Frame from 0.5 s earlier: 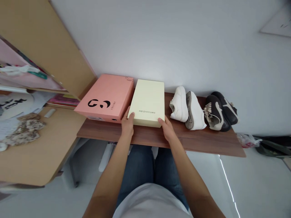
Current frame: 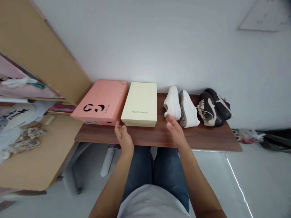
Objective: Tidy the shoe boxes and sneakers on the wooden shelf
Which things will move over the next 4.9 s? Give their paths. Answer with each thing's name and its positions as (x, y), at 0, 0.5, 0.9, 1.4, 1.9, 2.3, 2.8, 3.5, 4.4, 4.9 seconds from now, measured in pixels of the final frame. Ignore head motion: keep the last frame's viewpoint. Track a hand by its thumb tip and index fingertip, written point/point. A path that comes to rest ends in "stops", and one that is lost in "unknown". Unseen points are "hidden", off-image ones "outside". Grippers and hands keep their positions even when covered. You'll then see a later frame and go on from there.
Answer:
white sneaker: (188, 110) (188, 110) (188, 109) (193, 104) (187, 106) (184, 105) stops
black sneaker with cream stripe: (210, 110) (210, 110) (210, 110) (210, 110) (210, 110) (210, 110) (210, 110) (210, 110) (208, 107) (207, 104)
left hand: (125, 125)/(120, 120) (172, 116)/(165, 110) (176, 110)/(171, 112) (183, 108)/(179, 107) (178, 115)/(175, 113) (177, 115)/(175, 112) (176, 114)/(174, 111) (203, 123)/(205, 116) (222, 124)/(217, 119) (215, 123)/(215, 118)
right hand: (167, 124)/(167, 115) (199, 125)/(201, 121) (189, 121)/(192, 120) (189, 118)/(193, 112) (183, 120)/(185, 114) (181, 119)/(182, 113) (180, 119)/(182, 113) (226, 106)/(224, 104) (224, 109)/(226, 111) (218, 113)/(220, 113)

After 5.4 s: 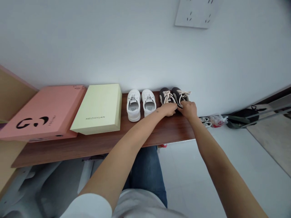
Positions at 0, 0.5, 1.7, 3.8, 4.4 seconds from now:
white sneaker: (134, 105) (134, 105) (134, 105) (140, 104) (137, 105)
white sneaker: (149, 103) (149, 103) (149, 103) (155, 108) (154, 107)
left hand: (175, 114)/(175, 110) (176, 114)/(176, 109) (81, 128)/(84, 126) (131, 109)/(136, 113) (178, 114)/(176, 106)
right hand: (179, 107)/(181, 107) (178, 109)/(180, 107) (114, 127)/(121, 118) (160, 118)/(160, 119) (179, 108)/(187, 102)

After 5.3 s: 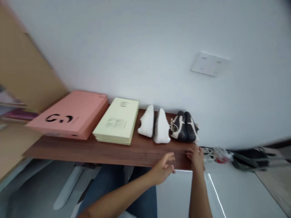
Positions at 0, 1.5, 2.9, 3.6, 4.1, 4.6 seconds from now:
pink shoe box: (70, 114) (48, 111) (75, 114) stops
left hand: (173, 165)/(171, 154) (47, 124)/outside (98, 141)/(96, 131) (75, 157)/(83, 151) (25, 148)/(33, 144) (53, 115)/(57, 110)
right hand: (194, 145)/(194, 146) (57, 150)/(61, 152) (116, 137)/(127, 129) (99, 161)/(99, 153) (74, 148)/(78, 141) (87, 117)/(100, 111)

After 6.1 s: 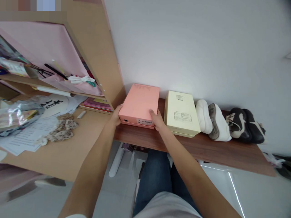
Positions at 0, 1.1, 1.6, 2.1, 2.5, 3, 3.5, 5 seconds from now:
pink shoe box: (140, 105) (140, 102) (142, 103) (148, 103) (146, 106) (135, 104) (136, 107) (137, 104)
left hand: (123, 104)/(128, 106) (121, 100)/(130, 98) (124, 104)/(133, 106) (131, 118)/(134, 118) (124, 116)/(127, 116) (116, 114)/(116, 111) unknown
right hand: (150, 109)/(153, 106) (143, 104)/(149, 99) (147, 105)/(155, 98) (158, 107)/(161, 98) (159, 111)/(159, 104) (147, 116)/(151, 110) (145, 118)/(147, 113) (194, 122)/(195, 116)

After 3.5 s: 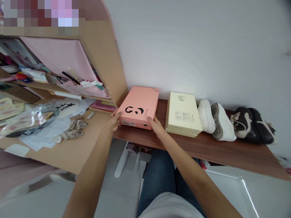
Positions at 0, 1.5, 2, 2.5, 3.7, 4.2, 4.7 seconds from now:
cream shoe box: (184, 114) (183, 113) (182, 112) (177, 109) (180, 109) (185, 110) (181, 111)
right hand: (147, 117)/(149, 114) (194, 121)/(196, 116) (191, 121)/(196, 116) (190, 121)/(191, 115) (191, 120)/(190, 113) (203, 123)/(203, 115) (202, 124)/(198, 118)

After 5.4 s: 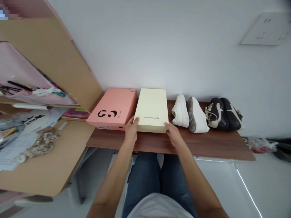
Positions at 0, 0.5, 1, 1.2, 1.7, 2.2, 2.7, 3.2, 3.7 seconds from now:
white sneaker: (181, 111) (181, 111) (181, 111) (181, 111) (181, 111) (182, 110) (186, 109) (182, 107) (180, 107)
white sneaker: (197, 116) (197, 116) (197, 116) (197, 116) (197, 116) (198, 115) (201, 113) (197, 111) (194, 111)
left hand: (139, 117)/(137, 115) (138, 118)/(137, 116) (138, 117)/(137, 114) (135, 122)/(131, 119) (176, 134)/(172, 122) (185, 121)/(173, 115) (190, 119)/(183, 112) (188, 124)/(187, 118) (185, 123)/(185, 117)
right hand: (165, 124)/(162, 120) (164, 124)/(161, 120) (164, 123)/(162, 119) (172, 130)/(171, 123) (213, 136)/(211, 133) (201, 127)/(204, 123) (200, 124)/(204, 120) (192, 126)/(194, 119) (190, 124)/(191, 118)

